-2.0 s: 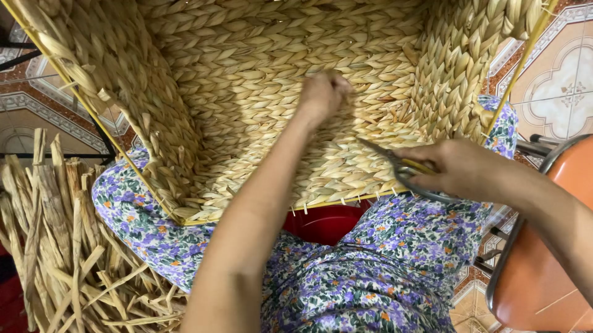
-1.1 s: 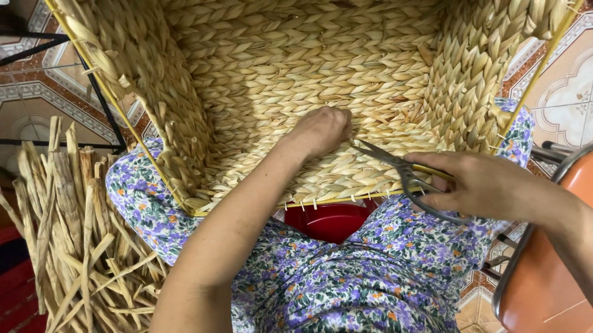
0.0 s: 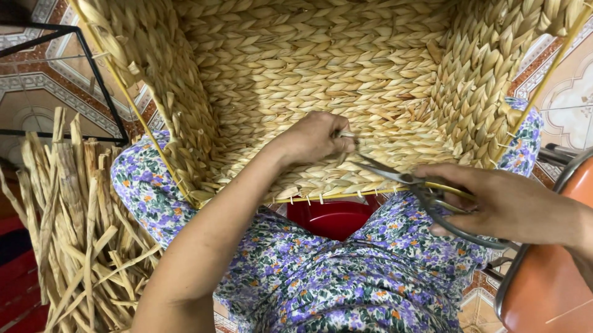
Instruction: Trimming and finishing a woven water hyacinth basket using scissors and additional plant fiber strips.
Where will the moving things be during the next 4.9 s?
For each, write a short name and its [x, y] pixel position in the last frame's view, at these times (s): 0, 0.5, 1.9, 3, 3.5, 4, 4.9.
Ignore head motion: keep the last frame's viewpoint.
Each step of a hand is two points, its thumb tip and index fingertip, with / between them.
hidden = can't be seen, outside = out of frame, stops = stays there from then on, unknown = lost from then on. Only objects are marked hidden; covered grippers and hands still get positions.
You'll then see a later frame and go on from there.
large metal scissors: [413, 182] [390, 187] [440, 195] [460, 174] [459, 178] [456, 179] [439, 215]
small bunch of fiber offcuts: [347, 135] [329, 129] [330, 163] [287, 180] [304, 175] [329, 169] [321, 173]
left hand: [355, 148]/[346, 150] [324, 112]/[332, 121] [343, 182]/[338, 177] [300, 193]/[298, 182] [322, 182]/[323, 174] [340, 179]/[340, 177] [337, 182]/[334, 179]
right hand: [439, 225]/[415, 172] [409, 220]/[390, 182] [458, 242]/[438, 184] [471, 212]/[463, 168] [467, 214]/[459, 168] [464, 218]/[456, 172] [467, 255]/[445, 206]

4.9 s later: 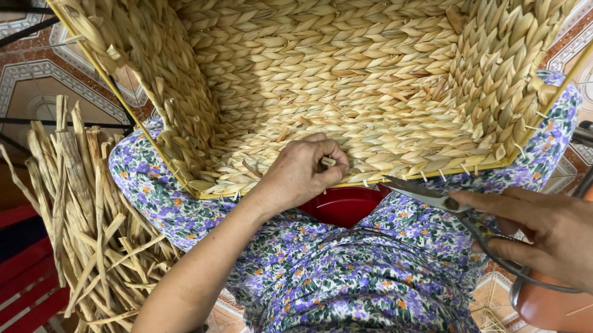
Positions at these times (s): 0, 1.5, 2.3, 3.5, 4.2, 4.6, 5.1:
large metal scissors: [454, 205] [402, 150] [356, 132] [369, 125] [344, 142] [317, 147] [339, 170]
small bunch of fiber offcuts: [328, 162] [288, 113] [307, 103] [287, 100] [276, 118] [273, 116] [255, 151]
left hand: [344, 171]/[341, 168] [300, 122]/[290, 107] [318, 115]/[311, 99] [280, 105]/[296, 100] [286, 131]/[279, 118] [280, 127]/[276, 117] [260, 171]/[258, 150]
right hand: [483, 247]/[461, 195] [419, 204]/[406, 148] [366, 157]/[357, 125] [375, 158]/[373, 117] [361, 178]/[347, 134] [334, 170]/[319, 146] [361, 203]/[341, 164]

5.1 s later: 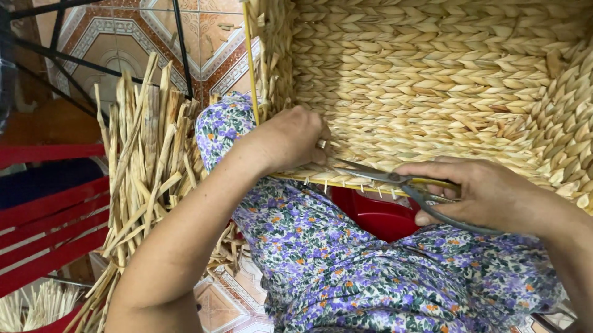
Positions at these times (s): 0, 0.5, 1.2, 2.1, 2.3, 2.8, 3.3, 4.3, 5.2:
large metal scissors: [400, 180] [397, 183] [430, 197] [394, 155] [376, 152] [358, 153] [381, 160] [360, 165] [354, 167]
small bunch of fiber offcuts: [322, 144] [317, 124] [336, 152] hidden hidden hidden hidden hidden hidden
left hand: [323, 164]/[324, 144] [313, 132]/[323, 130] [348, 162]/[347, 154] [318, 122]/[316, 113] [303, 134]/[307, 117] [312, 118]/[308, 109] [312, 128]/[313, 122] [305, 138]/[307, 127] [314, 128]/[308, 114]
right hand: [418, 216]/[402, 174] [416, 215]/[392, 180] [450, 250]/[431, 190] [403, 194]/[397, 150] [387, 189]/[374, 143] [370, 175]/[359, 148] [395, 197]/[384, 154] [370, 205]/[359, 155] [371, 190]/[352, 161]

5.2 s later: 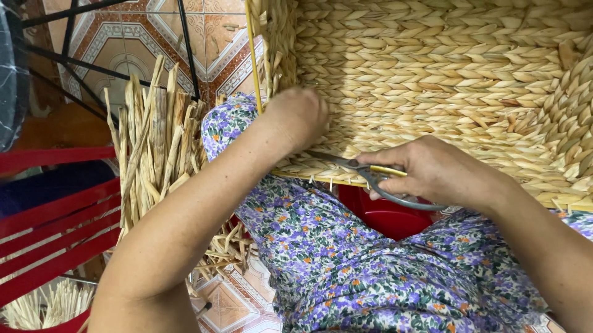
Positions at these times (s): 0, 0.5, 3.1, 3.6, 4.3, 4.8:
woven water hyacinth basket: [426, 91] [426, 91] [446, 66] [450, 67] [449, 53] [439, 49]
large metal scissors: [359, 166] [379, 134] outside [570, 180] outside outside
left hand: [320, 126]/[314, 111] [329, 105]/[325, 93] outside unknown
right hand: [377, 191]/[359, 160] [381, 172]/[381, 128] outside [559, 215]/[589, 171] [571, 207]/outside [561, 221]/outside

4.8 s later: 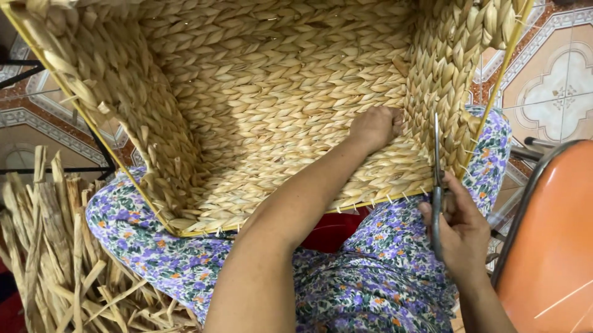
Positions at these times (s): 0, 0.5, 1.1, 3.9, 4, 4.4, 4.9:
woven water hyacinth basket: [283, 97] [285, 100] [284, 103] [295, 93] [302, 103] [305, 142] [305, 142]
large metal scissors: [437, 185] [441, 184] [441, 185] hidden hidden [473, 156] [433, 196]
left hand: [400, 130]/[395, 128] [396, 128]/[398, 125] [399, 129]/[396, 129] [167, 144]/[166, 136] [170, 144]/[167, 137] [229, 165]/[201, 149] [374, 156]/[371, 152]

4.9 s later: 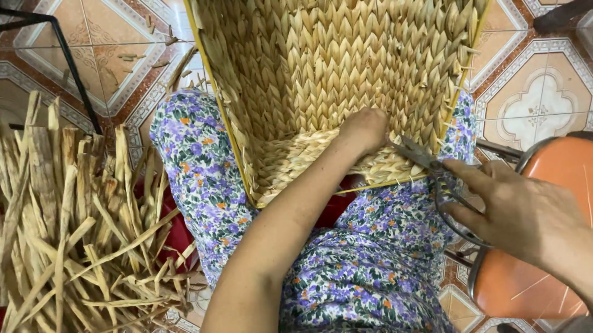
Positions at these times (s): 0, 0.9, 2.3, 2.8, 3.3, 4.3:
large metal scissors: [436, 168] [418, 165] [398, 150] [390, 144] [383, 139] [427, 177]
left hand: [378, 136]/[375, 132] [365, 113]/[371, 117] [353, 99]/[359, 102] [352, 108]/[352, 114] [355, 118]/[356, 110] [377, 142]/[369, 148]
right hand: [448, 211]/[454, 164] [428, 173]/[439, 166] [418, 178]/[413, 141] [390, 175]/[407, 160] [385, 160]/[401, 159] [442, 214]/[446, 171]

